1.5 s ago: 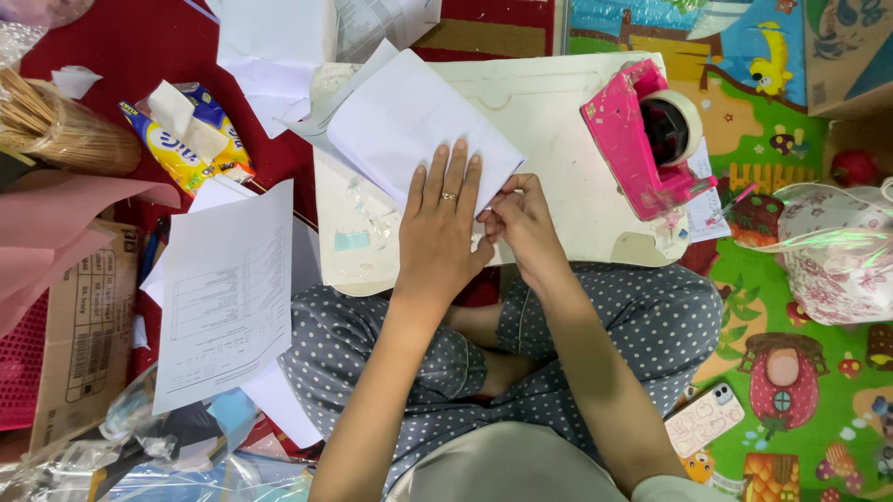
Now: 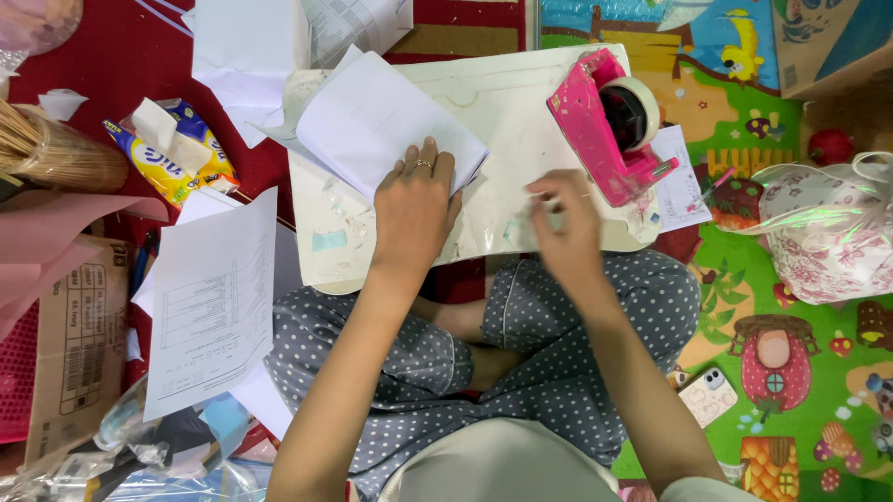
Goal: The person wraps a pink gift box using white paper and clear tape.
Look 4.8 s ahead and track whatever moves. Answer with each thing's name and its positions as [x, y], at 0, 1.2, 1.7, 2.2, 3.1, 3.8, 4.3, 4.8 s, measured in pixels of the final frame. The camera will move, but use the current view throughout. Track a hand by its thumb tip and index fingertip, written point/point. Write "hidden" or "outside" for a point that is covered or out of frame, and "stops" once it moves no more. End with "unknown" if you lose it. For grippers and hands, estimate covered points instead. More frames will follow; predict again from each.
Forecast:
left hand: [455, 197]/[444, 164] [419, 233]/[445, 158] [421, 231]/[442, 158] [419, 234]/[447, 162] [434, 231]/[445, 162] [446, 212]/[446, 160] [452, 194]/[446, 162] [449, 199]/[441, 177]
right hand: [534, 202]/[526, 189] [442, 242]/[440, 247] [456, 220]/[459, 229] [457, 213]/[466, 220] [438, 209]/[454, 205] [439, 192]/[454, 189] [688, 125]/[693, 107] [663, 150]/[665, 157]

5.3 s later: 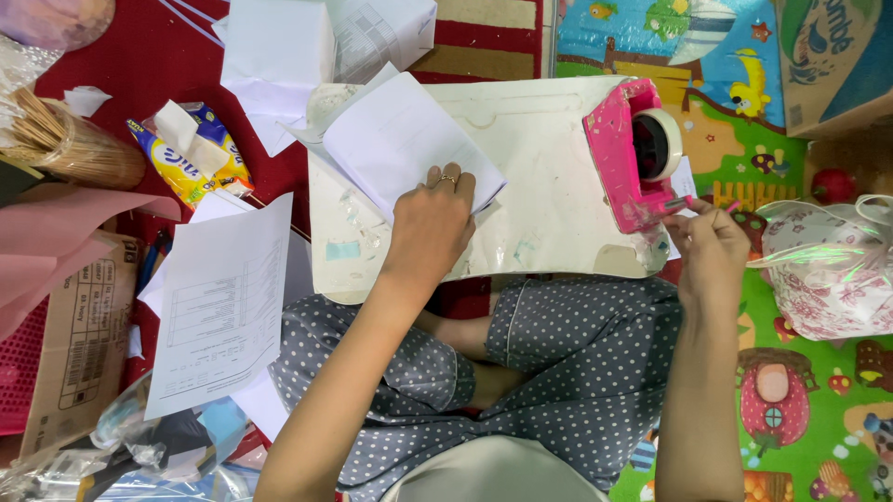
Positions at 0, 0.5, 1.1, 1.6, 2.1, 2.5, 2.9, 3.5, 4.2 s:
piece of clear tape: [670, 213] [676, 221] [669, 229] [515, 241] [481, 218] [475, 228] [475, 216] [477, 217] hidden
left hand: [459, 216]/[457, 197] [469, 215]/[463, 185] [468, 210]/[467, 194] [469, 211]/[468, 202] [462, 221]/[466, 197] [460, 227]/[467, 200] [459, 227]/[467, 199] [461, 225]/[468, 200] [414, 239]/[370, 215]
right hand: [690, 224]/[688, 235] [680, 221]/[680, 236] [673, 226]/[673, 237] [522, 238]/[514, 230] [494, 217]/[482, 219] [491, 227]/[473, 235] [480, 221]/[471, 226] [466, 216]/[483, 220] [521, 143]/[508, 137]

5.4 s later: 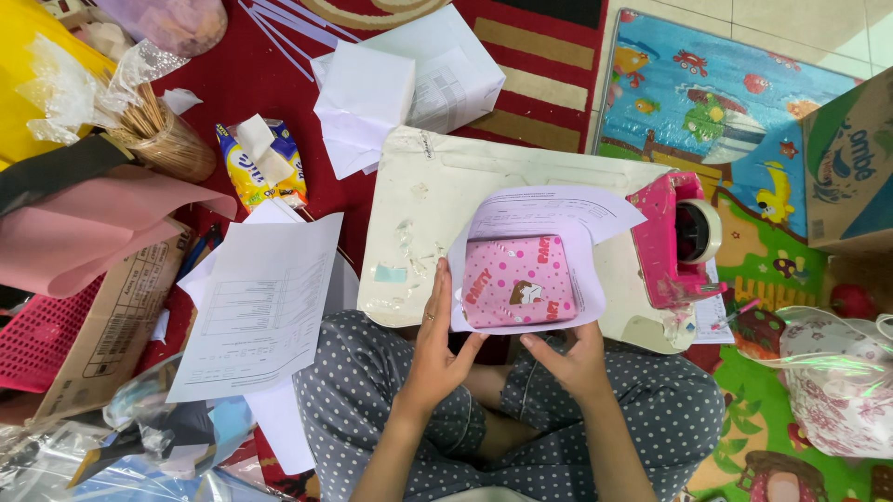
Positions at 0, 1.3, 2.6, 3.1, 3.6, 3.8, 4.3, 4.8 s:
left hand: [487, 329]/[446, 270] [482, 326]/[486, 288] [489, 336]/[497, 306] [492, 335]/[500, 305] [499, 291]/[502, 297] [507, 277]/[511, 277] [507, 270]/[516, 261] [504, 268]/[525, 250]
right hand: [522, 344]/[556, 290] [536, 326]/[534, 296] [604, 310]/[593, 294] [525, 261]/[534, 259] [538, 266]/[568, 278] [539, 257]/[585, 242] [543, 249]/[558, 239] [550, 243]/[552, 240]

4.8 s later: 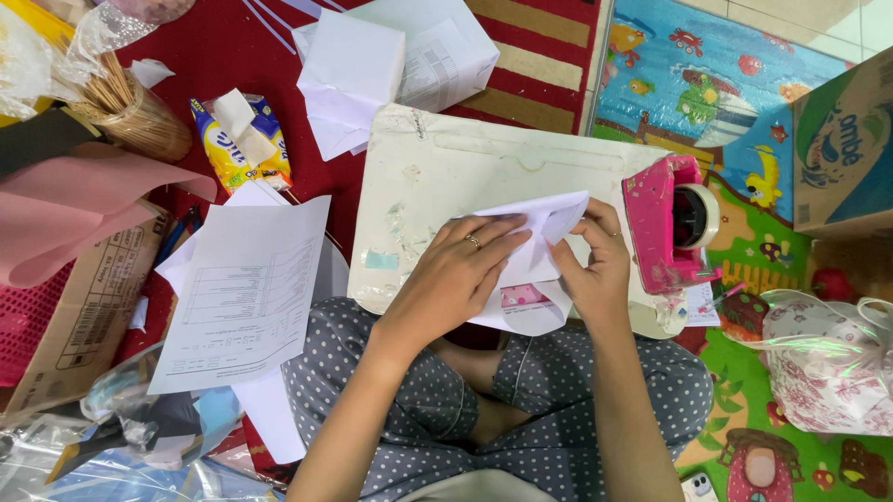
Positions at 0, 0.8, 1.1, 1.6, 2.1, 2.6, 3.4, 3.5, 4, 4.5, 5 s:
left hand: [506, 260]/[527, 242] [520, 232]/[522, 222] [555, 217]/[564, 207] [544, 201]/[552, 208] [519, 221]/[515, 201] [537, 245]/[516, 206] [524, 248]/[501, 223] [512, 236]/[495, 237] [537, 264]/[532, 249] [513, 210]/[552, 217] [528, 206]/[534, 199]
right hand: [552, 233]/[553, 230] [547, 239]/[545, 223] [553, 238]/[579, 182] [540, 264]/[553, 214] [558, 255]/[562, 184] [546, 238]/[542, 227] [537, 241]/[537, 231] [534, 241]/[533, 229] [531, 255]/[524, 207] [533, 248]/[553, 173] [553, 248]/[528, 191]

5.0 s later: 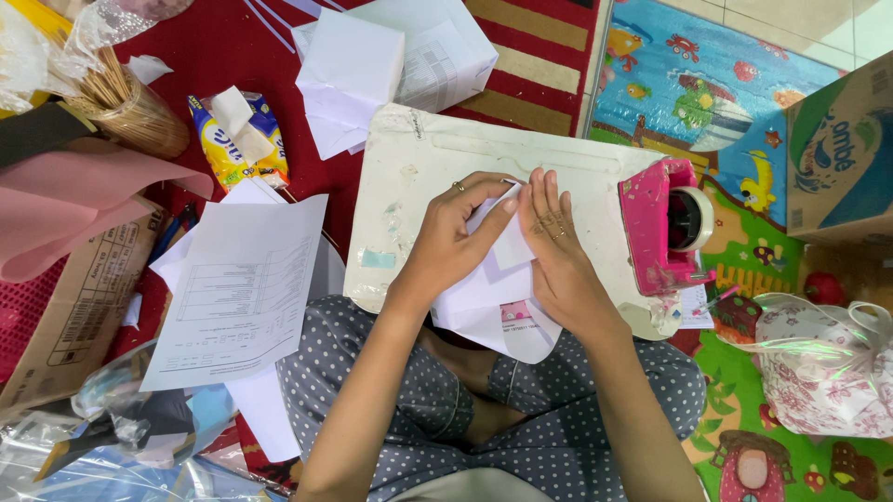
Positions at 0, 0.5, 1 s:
left hand: [517, 204]/[523, 197] [514, 190]/[519, 193] [474, 192]/[473, 179]

